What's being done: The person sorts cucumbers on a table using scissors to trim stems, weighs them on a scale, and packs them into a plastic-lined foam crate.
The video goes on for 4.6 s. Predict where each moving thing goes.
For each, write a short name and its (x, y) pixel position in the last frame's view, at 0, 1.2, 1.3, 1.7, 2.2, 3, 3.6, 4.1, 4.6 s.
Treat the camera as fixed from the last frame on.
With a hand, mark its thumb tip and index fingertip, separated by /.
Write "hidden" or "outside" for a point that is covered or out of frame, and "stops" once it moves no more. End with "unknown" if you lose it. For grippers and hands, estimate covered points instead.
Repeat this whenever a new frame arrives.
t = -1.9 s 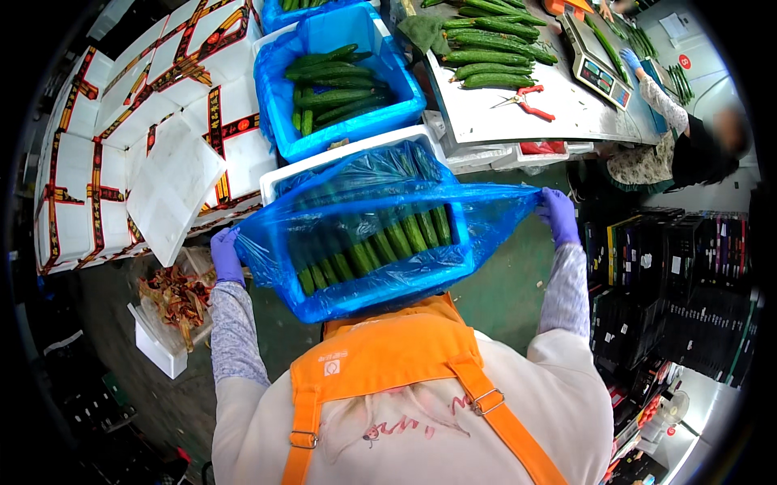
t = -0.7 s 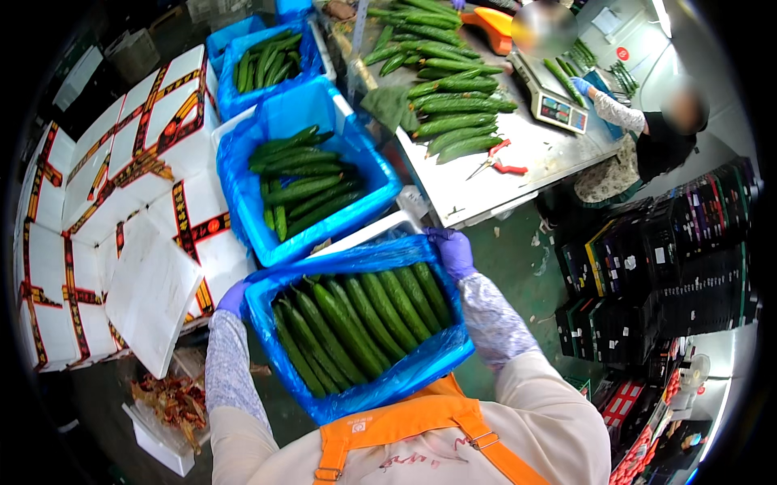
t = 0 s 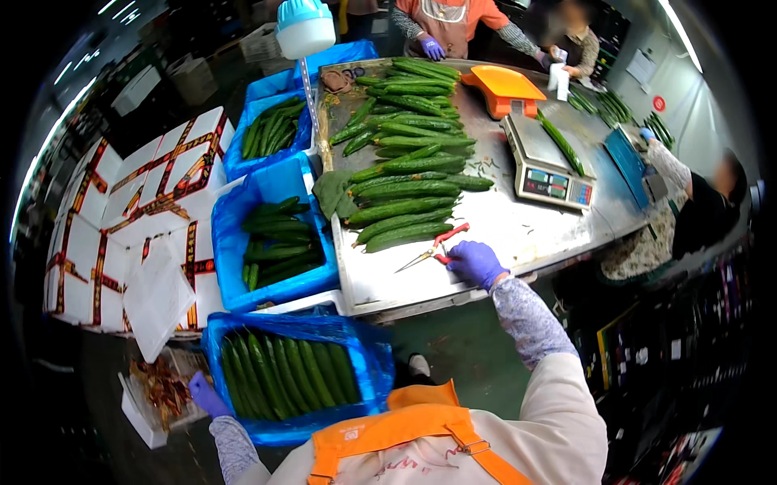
blue plastic crate liner: (297, 370) (297, 370) (298, 369) (298, 370) (281, 362) stops
red-handled scissors: (436, 251) (557, 227) stops
bunch of green cucumbers: (322, 372) (322, 372) (322, 372) (322, 372) (326, 367) (321, 377) (361, 334) (452, 266) (438, 265)
left hand: (200, 375)/(203, 376) (302, 368)/(274, 361) (289, 365)/(263, 358) (335, 380)/(314, 357) (308, 338)/(282, 323) (299, 354)/(293, 334) (393, 338)/(362, 286) (475, 232)/(451, 227) (401, 257)/(370, 217)
right hand: (451, 268)/(455, 261) (335, 356)/(327, 348) (327, 322)/(317, 308) (336, 313)/(329, 298) (310, 299)/(320, 292) (302, 377)/(299, 351) (354, 366)/(344, 347) (450, 263)/(432, 257) (458, 258)/(440, 262)

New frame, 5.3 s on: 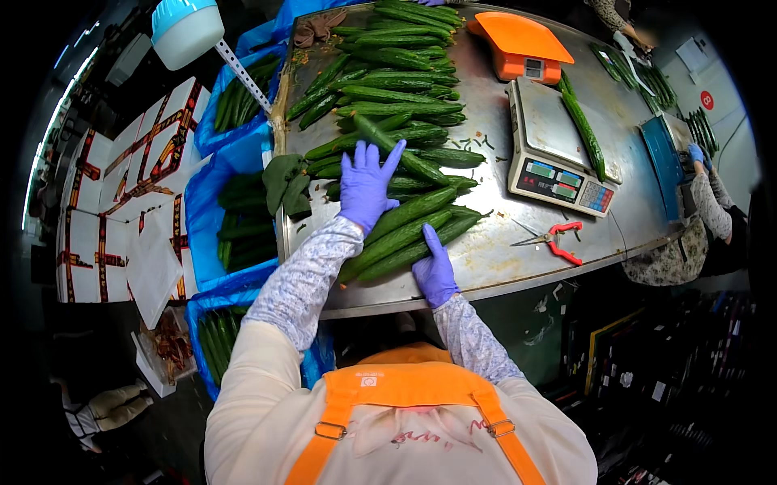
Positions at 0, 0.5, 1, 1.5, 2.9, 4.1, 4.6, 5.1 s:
long green cucumber: (401, 150) (415, 160) (416, 163) (382, 174) (374, 177) (338, 203) hidden hidden
left hand: (393, 205)/(400, 141) (392, 196)/(431, 156) (389, 198)/(416, 158) (380, 163)/(378, 101) (365, 191)/(374, 158) (373, 275)/(388, 235) (301, 313)/(295, 300) (243, 327)/(218, 322)
right hand: (427, 231)/(425, 218) (438, 268)/(462, 246) (433, 195)/(442, 157) (417, 120)/(429, 79) (491, 251)/(498, 236) (376, 257)/(391, 261) (414, 134)/(405, 110) (288, 323)/(284, 298)

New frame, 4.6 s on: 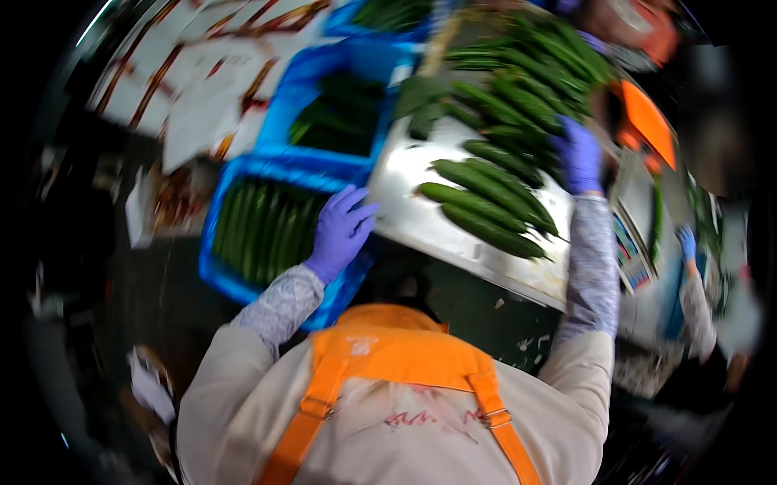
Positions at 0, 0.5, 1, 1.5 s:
left hand: (372, 221)/(374, 206) (284, 206)/(258, 188) (304, 195)/(289, 187) (311, 206)/(305, 206)
right hand: (552, 140)/(557, 119) (353, 224)/(358, 199) (314, 206)/(334, 203) (309, 216)/(312, 208)

